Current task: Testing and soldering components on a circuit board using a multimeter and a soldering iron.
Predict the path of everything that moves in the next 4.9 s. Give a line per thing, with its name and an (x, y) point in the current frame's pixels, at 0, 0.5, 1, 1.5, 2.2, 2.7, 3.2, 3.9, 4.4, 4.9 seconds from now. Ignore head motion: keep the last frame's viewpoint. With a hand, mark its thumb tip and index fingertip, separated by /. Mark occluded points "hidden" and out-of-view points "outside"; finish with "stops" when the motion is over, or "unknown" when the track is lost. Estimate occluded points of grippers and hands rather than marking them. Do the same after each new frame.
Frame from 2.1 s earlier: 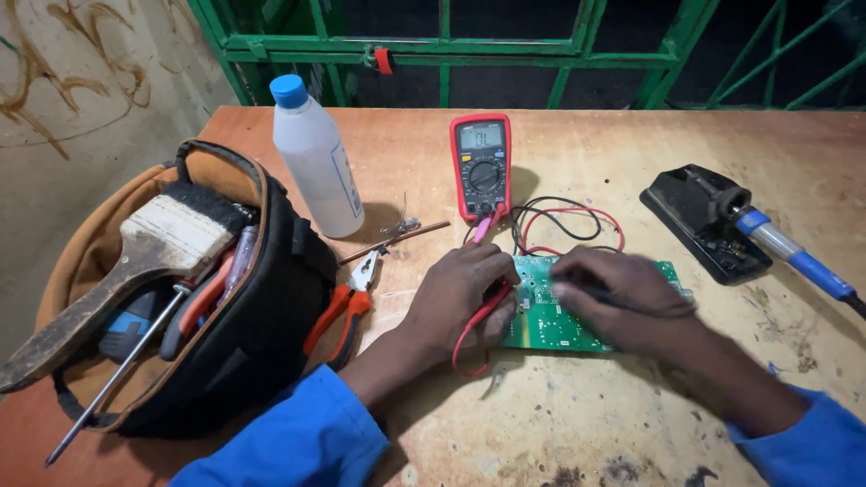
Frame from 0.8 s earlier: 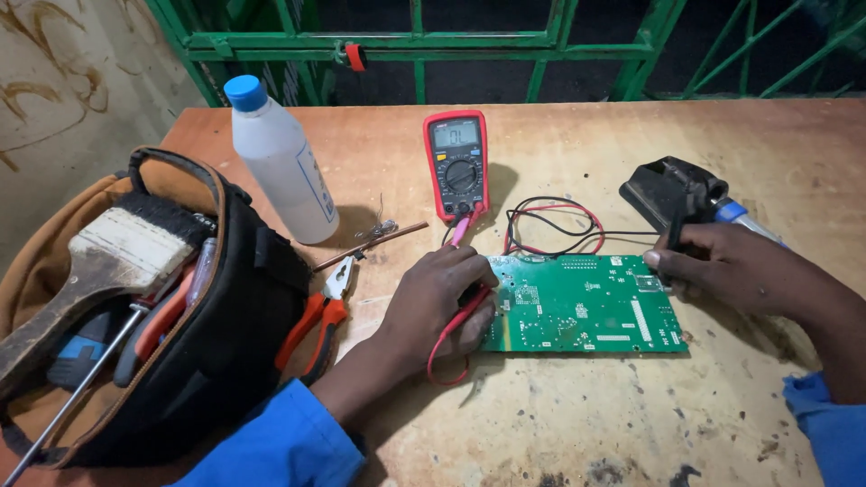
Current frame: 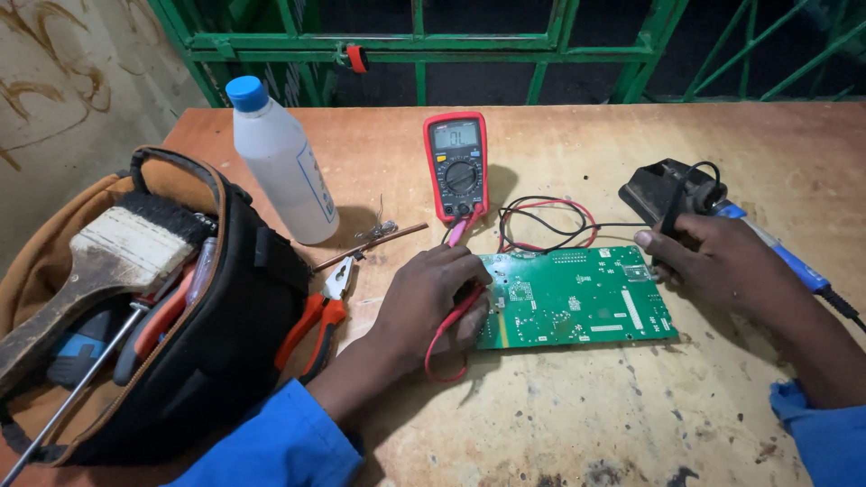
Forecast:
red multimeter probe: (464, 304) (464, 302) (462, 298) (468, 296) (469, 289) stops
black multimeter probe: (671, 216) (665, 219) (688, 209) (680, 213) (683, 210) (678, 214) (671, 222) (664, 224) stops
left hand: (480, 304)/(485, 289) (477, 302)/(486, 284) (465, 307)/(482, 285) (487, 290)/(474, 291) (491, 292)/(484, 287) (493, 288)/(487, 280) (494, 287)/(487, 280) (489, 281)/(489, 277) stops
right hand: (639, 236)/(654, 269) (636, 239)/(644, 256) (643, 230)/(646, 256) (640, 234)/(646, 250) (638, 236)/(647, 251) (638, 237)/(653, 255) (634, 247)/(653, 272) (634, 247)/(667, 274) stops

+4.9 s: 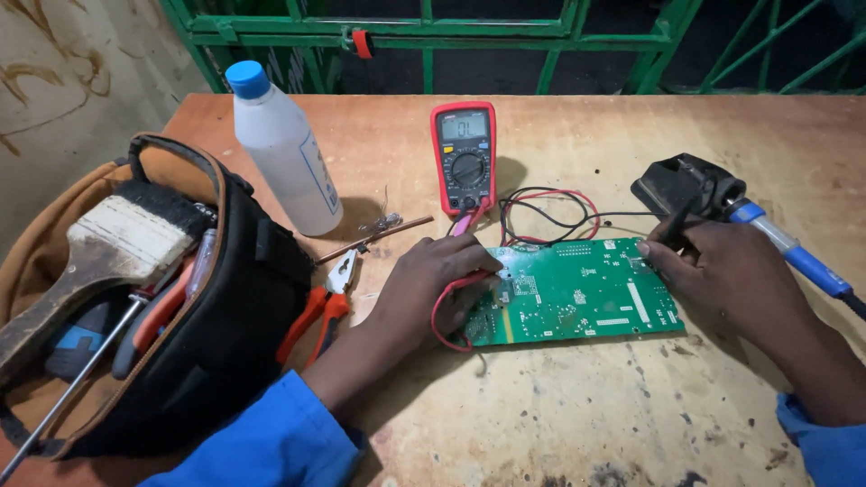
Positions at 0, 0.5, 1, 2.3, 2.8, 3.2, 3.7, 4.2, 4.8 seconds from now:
black multimeter probe: (674, 223) (673, 224) (672, 223) (674, 226) (674, 226) (674, 225) (683, 224) (689, 224) (691, 224)
right hand: (646, 246)/(682, 276) (645, 246)/(675, 271) (645, 245)/(669, 265) (644, 247)/(686, 277) (644, 247)/(679, 270) (645, 242)/(679, 274) (647, 240)/(670, 274) (651, 243)/(673, 275) (652, 243)/(671, 252)

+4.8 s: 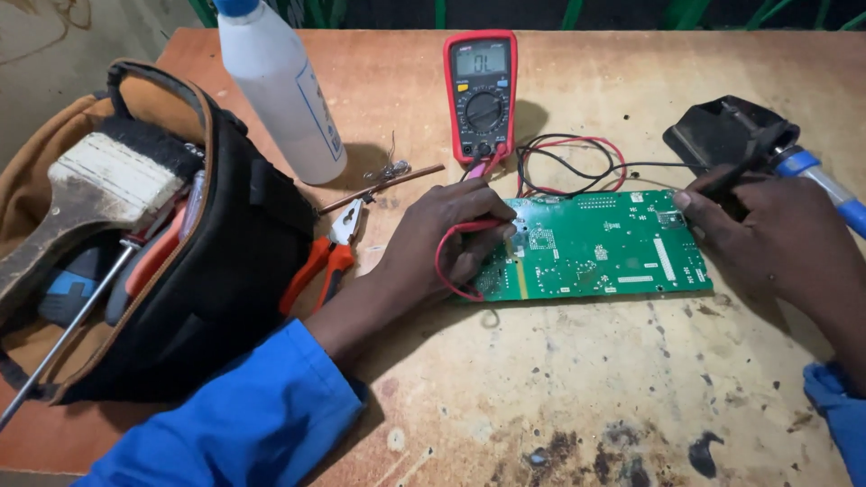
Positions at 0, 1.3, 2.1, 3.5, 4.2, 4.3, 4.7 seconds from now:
right hand: (684, 197)/(703, 208) (686, 193)/(690, 201) (684, 197)/(692, 204) (687, 191)/(689, 204) (681, 199)/(703, 209) (680, 200)/(712, 221) (679, 205)/(717, 228)

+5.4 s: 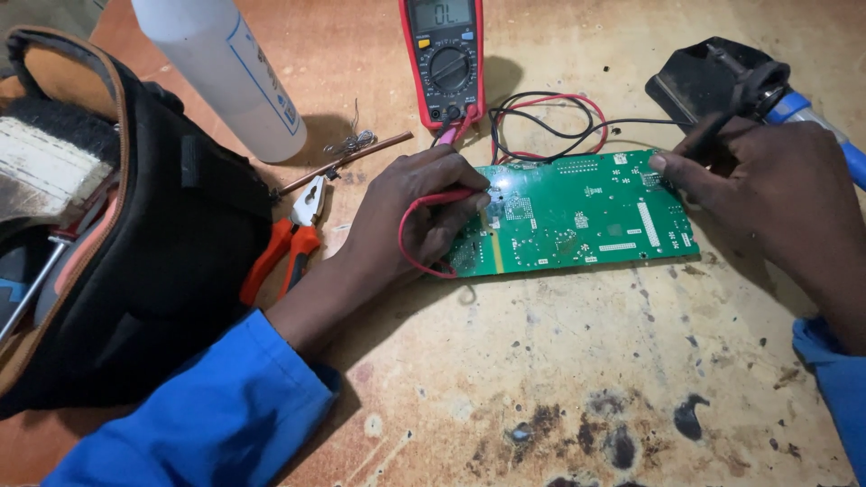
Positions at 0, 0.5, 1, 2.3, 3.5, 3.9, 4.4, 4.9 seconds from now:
green circuit board: (562, 212) (563, 212) (566, 211) (569, 206) (567, 182) (554, 190) (548, 181) (551, 179)
red multimeter probe: (451, 198) (451, 197) (452, 196) (457, 194) (441, 149) (434, 145) (428, 131) (435, 137)
black multimeter probe: (709, 135) (731, 137) (732, 142) (716, 150) (742, 100) (740, 140) (719, 103) (716, 108)
left hand: (483, 196)/(482, 196) (484, 195)/(483, 195) (490, 197)/(485, 196) (492, 189)/(491, 187) (487, 159)/(477, 164) (476, 164)/(477, 152) (470, 152)/(471, 140) (472, 158)/(474, 146)
right hand: (658, 165)/(700, 168) (665, 150)/(682, 170) (668, 151)/(685, 165) (656, 147)/(685, 166) (683, 95)/(701, 136) (692, 131)/(682, 151) (667, 105)/(672, 121) (663, 108)/(669, 123)

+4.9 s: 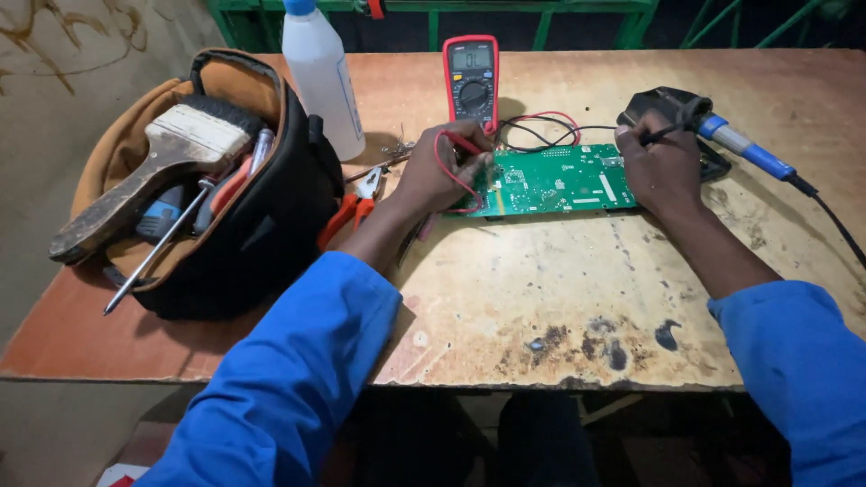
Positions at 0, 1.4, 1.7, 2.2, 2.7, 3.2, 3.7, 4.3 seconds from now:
green circuit board: (544, 181) (526, 179) stops
black multimeter probe: (655, 135) (619, 153) (617, 154) (607, 154) (589, 166) (587, 163) (590, 162) (613, 147)
left hand: (489, 158)/(491, 150) (483, 159)/(490, 150) (499, 154)/(502, 143) (502, 162)/(506, 150) (501, 163)/(505, 151) (501, 163)/(507, 151) (499, 162)/(505, 154) (479, 141)/(486, 127)
right hand: (620, 135)/(626, 147) (588, 149)/(584, 150) (585, 150)/(577, 149) (567, 153)/(562, 150) (559, 169)/(556, 150) (561, 165)/(552, 149) (562, 163)/(552, 146) (586, 145)/(575, 126)

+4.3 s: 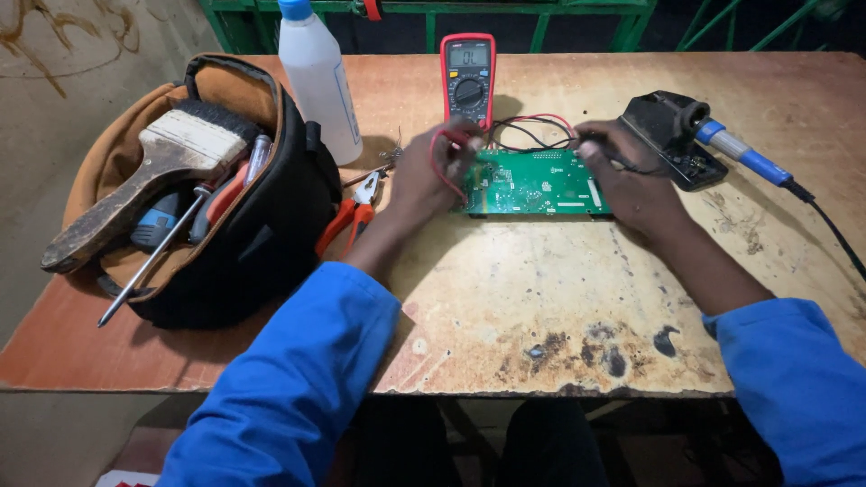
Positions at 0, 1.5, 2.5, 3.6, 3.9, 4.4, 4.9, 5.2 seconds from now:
green circuit board: (528, 183) (537, 169) (524, 208) stops
red multimeter probe: (456, 138) (409, 117) (430, 145) (472, 151) (474, 169) (481, 164) (478, 153) (478, 154)
black multimeter probe: (612, 152) (658, 133) (627, 185) (604, 161) (600, 164) (594, 170) stops
left hand: (477, 145)/(484, 131) (362, 64)/(401, 104) (424, 81)/(453, 93) (505, 158)/(497, 172) (501, 183)/(502, 177) (511, 175)/(500, 176) (505, 168)/(493, 164) (503, 167)/(493, 159)
right hand: (584, 149)/(573, 131) (592, 165)/(625, 109) (587, 239)/(584, 193) (574, 171)/(566, 169) (565, 177)/(557, 177) (561, 179)/(556, 174) (565, 173)/(555, 175) (560, 181)/(552, 182)

